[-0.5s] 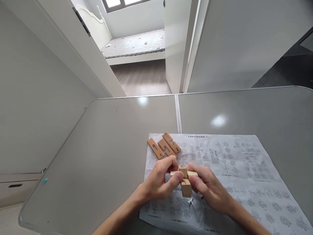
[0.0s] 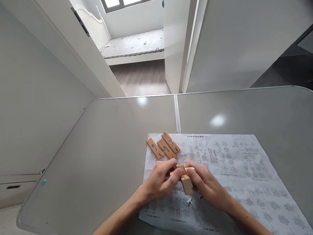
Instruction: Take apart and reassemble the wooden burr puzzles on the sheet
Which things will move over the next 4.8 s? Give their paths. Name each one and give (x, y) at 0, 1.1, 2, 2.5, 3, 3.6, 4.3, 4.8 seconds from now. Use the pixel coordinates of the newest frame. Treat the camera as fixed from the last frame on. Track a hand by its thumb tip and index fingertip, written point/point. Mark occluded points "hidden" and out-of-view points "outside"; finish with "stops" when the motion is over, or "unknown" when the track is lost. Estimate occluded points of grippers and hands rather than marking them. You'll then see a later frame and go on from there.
light wooden notched block marked 3: (186, 183) (184, 178) (184, 180) (186, 180) (184, 179) (188, 163) (188, 165) (190, 168)
light wooden notched block: (177, 171) (174, 166) (175, 169) (176, 169) (175, 166) (174, 162) (173, 164) (175, 166)
light wooden C-notched block marked 2: (182, 170) (181, 163) (183, 166) (184, 166) (183, 164) (181, 163) (181, 163) (183, 166)
left hand: (180, 170)/(170, 177) (177, 166)/(174, 172) (178, 168)/(172, 175) (180, 168)/(173, 175) (176, 167)/(176, 173) (178, 167)/(182, 159) (180, 168)/(181, 164) (182, 172)/(180, 168)
right hand: (186, 168)/(191, 183) (185, 163)/(187, 180) (187, 168)/(178, 187) (189, 168)/(173, 181) (187, 167)/(181, 180) (186, 166)/(183, 159) (186, 167)/(184, 163) (185, 171)/(175, 161)

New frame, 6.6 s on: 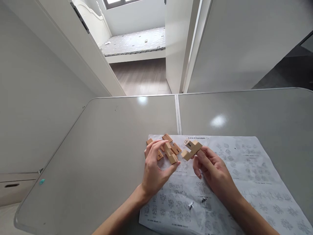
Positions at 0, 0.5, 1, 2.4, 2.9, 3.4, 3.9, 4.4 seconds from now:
light wooden notched block marked 3: (193, 150) (190, 151) (183, 158) (185, 174) (196, 181) (212, 178) (223, 174) (231, 185)
light wooden notched block: (171, 157) (177, 162) (176, 166) (173, 178) (180, 183) (196, 180) (208, 178) (215, 191)
light wooden C-notched block marked 2: (167, 148) (174, 151) hidden (182, 166) stops
left hand: (178, 161)/(167, 143) (181, 167)/(175, 146) (178, 164)/(179, 162) (189, 188)/(179, 175) (191, 189)/(175, 195) (208, 185)/(190, 192) (225, 186)/(204, 195) (243, 209)/(214, 208)
right hand: (198, 151)/(191, 153) (197, 151)/(191, 153) (187, 163)/(181, 160) (188, 184)/(193, 193) (198, 189)/(201, 204) (215, 187)/(217, 197) (228, 187)/(224, 200) (248, 200)/(242, 222)

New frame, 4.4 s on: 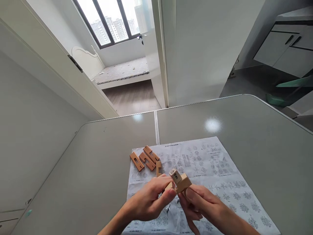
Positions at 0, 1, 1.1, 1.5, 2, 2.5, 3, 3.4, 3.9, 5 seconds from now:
light wooden notched block marked 3: (181, 181) (166, 163) (163, 166) (160, 166) (167, 164) (164, 172) (159, 175) stops
light wooden notched block: (169, 187) (163, 177) (157, 179) (156, 184) (145, 177) (149, 181) (145, 182) stops
left hand: (175, 193)/(172, 202) (171, 174)/(162, 193) (168, 175)/(159, 197) (159, 186)/(152, 217) (148, 178)/(142, 199) (152, 184)/(146, 206) (149, 193)/(143, 204) (136, 182)/(132, 189) (130, 146)/(129, 152) (131, 148)/(130, 154)
right hand: (185, 188)/(190, 209) (175, 169)/(172, 174) (176, 170)/(170, 175) (170, 169)/(170, 174) (168, 170)/(174, 175) (166, 179)/(171, 184) (165, 185)/(165, 187) (166, 186)/(169, 188) (166, 159)/(171, 168) (166, 162)/(170, 170)

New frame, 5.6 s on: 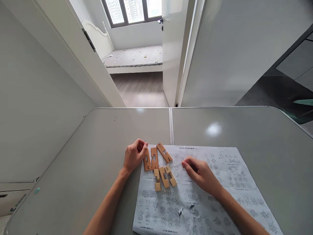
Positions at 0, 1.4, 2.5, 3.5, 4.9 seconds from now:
brown wooden slat with oval slot: (147, 160) (147, 160) (148, 162) (150, 165) (133, 148)
left hand: (147, 144)/(144, 149) (148, 145)/(145, 147) (149, 145)/(147, 148) (150, 145)/(146, 151) (125, 134)/(130, 140)

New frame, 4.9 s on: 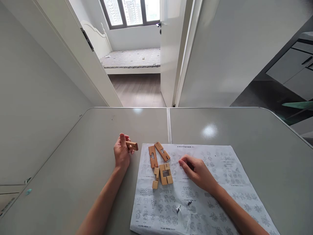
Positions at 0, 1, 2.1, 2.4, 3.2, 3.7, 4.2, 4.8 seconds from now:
brown wooden slat with oval slot: (131, 146) (141, 138) (149, 140) (149, 140) (149, 142) (146, 141) (147, 143) (135, 186)
brown wooden slat with side notch: (162, 151) (162, 151) (162, 151) (162, 151) (161, 152) (159, 149) (155, 152) (142, 205)
left hand: (123, 133)/(128, 139) (139, 137)/(141, 135) (148, 144)/(152, 142) (148, 144)/(153, 142) (146, 146)/(151, 139) (145, 144)/(145, 137) (145, 147)/(147, 139) (132, 209)/(132, 191)
right hand: (180, 161)/(183, 169) (180, 162)/(182, 170) (180, 162)/(182, 170) (180, 162)/(182, 170) (161, 157)/(166, 155) (161, 151)/(165, 157) (157, 149)/(163, 162) (144, 201)/(151, 214)

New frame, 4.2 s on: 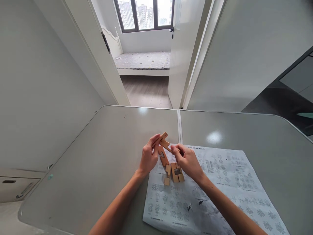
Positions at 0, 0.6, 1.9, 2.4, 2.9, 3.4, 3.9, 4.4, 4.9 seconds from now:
brown wooden slat with oval slot: (160, 139) (149, 177) (165, 199) (162, 208) (164, 197) (171, 196) (175, 206) (179, 209) (178, 176)
brown wooden slat with side notch: (169, 148) (158, 193) (163, 208) (166, 213) (170, 209) (173, 211) (178, 222) (183, 222) (185, 186)
left hand: (159, 142)/(160, 136) (147, 197)/(149, 180) (161, 220)/(167, 198) (158, 221)/(154, 196) (160, 214)/(158, 189) (161, 214)/(167, 193) (165, 225)/(172, 203) (172, 229)/(178, 204) (171, 165)/(188, 171)
right hand: (171, 145)/(176, 158) (161, 190)/(166, 203) (165, 214)/(165, 220) (166, 220)/(164, 227) (168, 218)/(167, 224) (172, 219)/(175, 232) (176, 230)/(173, 231) (181, 229)/(176, 227) (180, 190)/(176, 195)

